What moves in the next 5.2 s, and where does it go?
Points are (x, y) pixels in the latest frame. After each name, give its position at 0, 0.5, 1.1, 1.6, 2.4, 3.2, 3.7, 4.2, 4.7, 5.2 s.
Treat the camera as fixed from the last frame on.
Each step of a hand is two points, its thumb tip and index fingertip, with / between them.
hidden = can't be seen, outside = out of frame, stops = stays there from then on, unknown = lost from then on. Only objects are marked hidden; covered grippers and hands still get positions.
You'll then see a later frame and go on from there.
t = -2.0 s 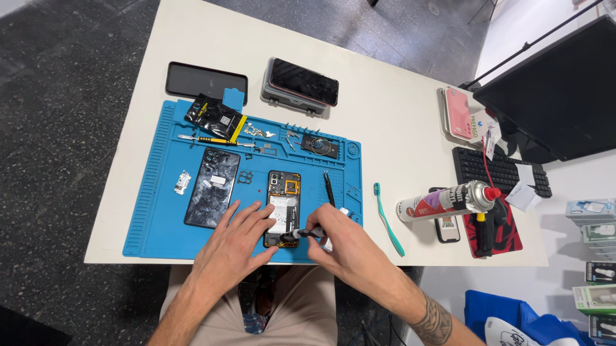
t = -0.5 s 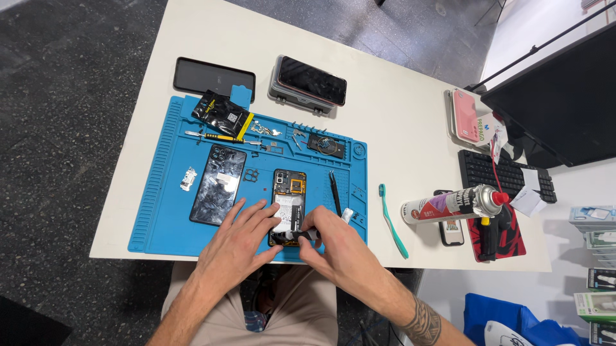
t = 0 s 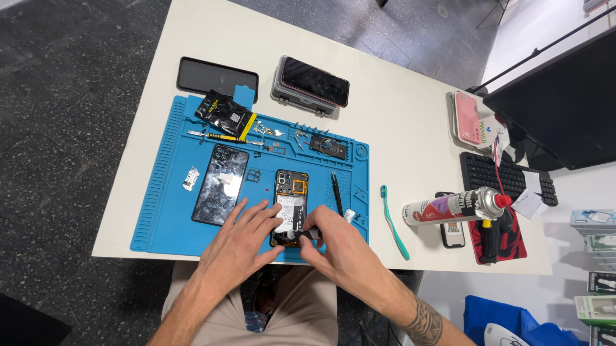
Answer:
black and silver precision screwdriver: (306, 235) (306, 234) (298, 231) (291, 228) (316, 245) (312, 252) stops
right hand: (302, 240)/(308, 236) (303, 240)/(309, 236) (280, 233)/(303, 234) (290, 235)/(291, 224) (287, 237)/(294, 230) (283, 241)/(289, 244) stops

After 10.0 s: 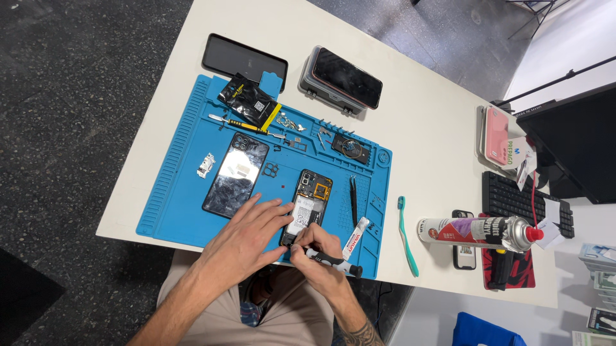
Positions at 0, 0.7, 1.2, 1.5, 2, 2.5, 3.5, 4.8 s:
black and silver precision screwdriver: (327, 259) (359, 245) (424, 171) (390, 227) (337, 271) (333, 271) (333, 271) (336, 215)
black tweezers: (353, 200) (353, 200) (353, 200) (353, 200) (353, 200) (353, 200) (353, 200) (314, 254)
right hand: (296, 248)/(306, 252) (323, 230)/(330, 238) (400, 161)/(401, 161) (374, 215)/(365, 203) (305, 250)/(311, 250) (303, 253)/(307, 255) (301, 252)/(305, 254) (300, 250)/(299, 248)

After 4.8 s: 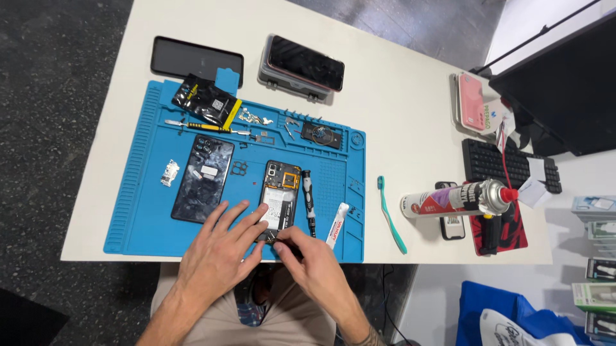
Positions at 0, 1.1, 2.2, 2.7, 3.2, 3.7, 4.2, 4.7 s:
black tweezers: (292, 247) (293, 250) (327, 269) (327, 265) (304, 252) (313, 252) (295, 241) (293, 239)
left hand: (263, 241)/(266, 223) (265, 241)/(266, 226) (359, 141)/(354, 144) (356, 126)/(350, 130) (353, 138)/(351, 140) (341, 139)/(342, 138) (270, 245)/(275, 215) (269, 246)/(273, 216)
right hand: (276, 245)/(276, 243) (281, 251)/(289, 255) (310, 257)/(312, 261) (315, 254)/(311, 255) (291, 246)/(289, 243) (300, 244)/(297, 246) (281, 240)/(282, 238) (279, 240)/(282, 238)

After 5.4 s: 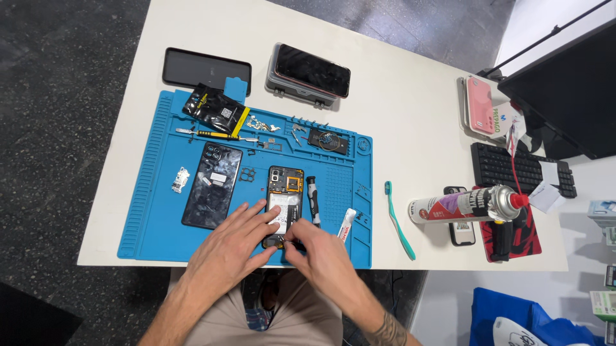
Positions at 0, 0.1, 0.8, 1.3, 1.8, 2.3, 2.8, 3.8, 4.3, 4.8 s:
left hand: (277, 250)/(278, 228) (277, 251)/(278, 228) (277, 249)/(277, 228) (276, 250)/(278, 228) (277, 250)/(277, 228) (276, 250)/(277, 228) (276, 251)/(276, 227) (276, 250)/(271, 236) (275, 249)/(271, 236) (273, 252)/(275, 209)
right hand: (286, 246)/(289, 245) (287, 247)/(289, 246) (284, 244)/(288, 244) (289, 243)/(289, 240) (285, 242)/(287, 241) (287, 245)/(291, 245) (292, 234)/(280, 232) (292, 240)/(290, 242) (285, 242)/(285, 239) (283, 241)/(286, 240)

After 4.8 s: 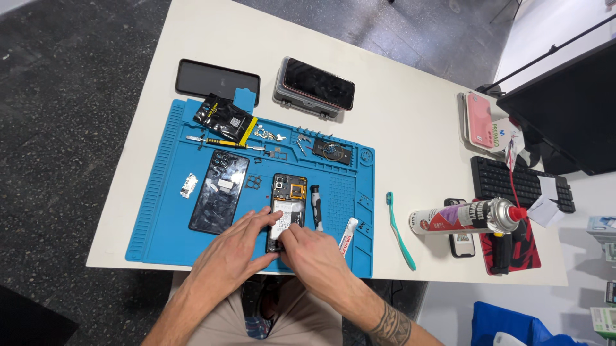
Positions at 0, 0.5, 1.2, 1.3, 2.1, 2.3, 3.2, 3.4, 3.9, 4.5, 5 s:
right hand: (287, 247)/(290, 247) (357, 174)/(356, 180) (336, 201)/(333, 198) (300, 236)/(298, 233) (275, 247)/(281, 246) (278, 250)/(282, 249) (276, 250)/(281, 249) (282, 251)/(284, 249) (273, 251)/(278, 249) (283, 245)/(287, 246) (281, 243)/(286, 245)

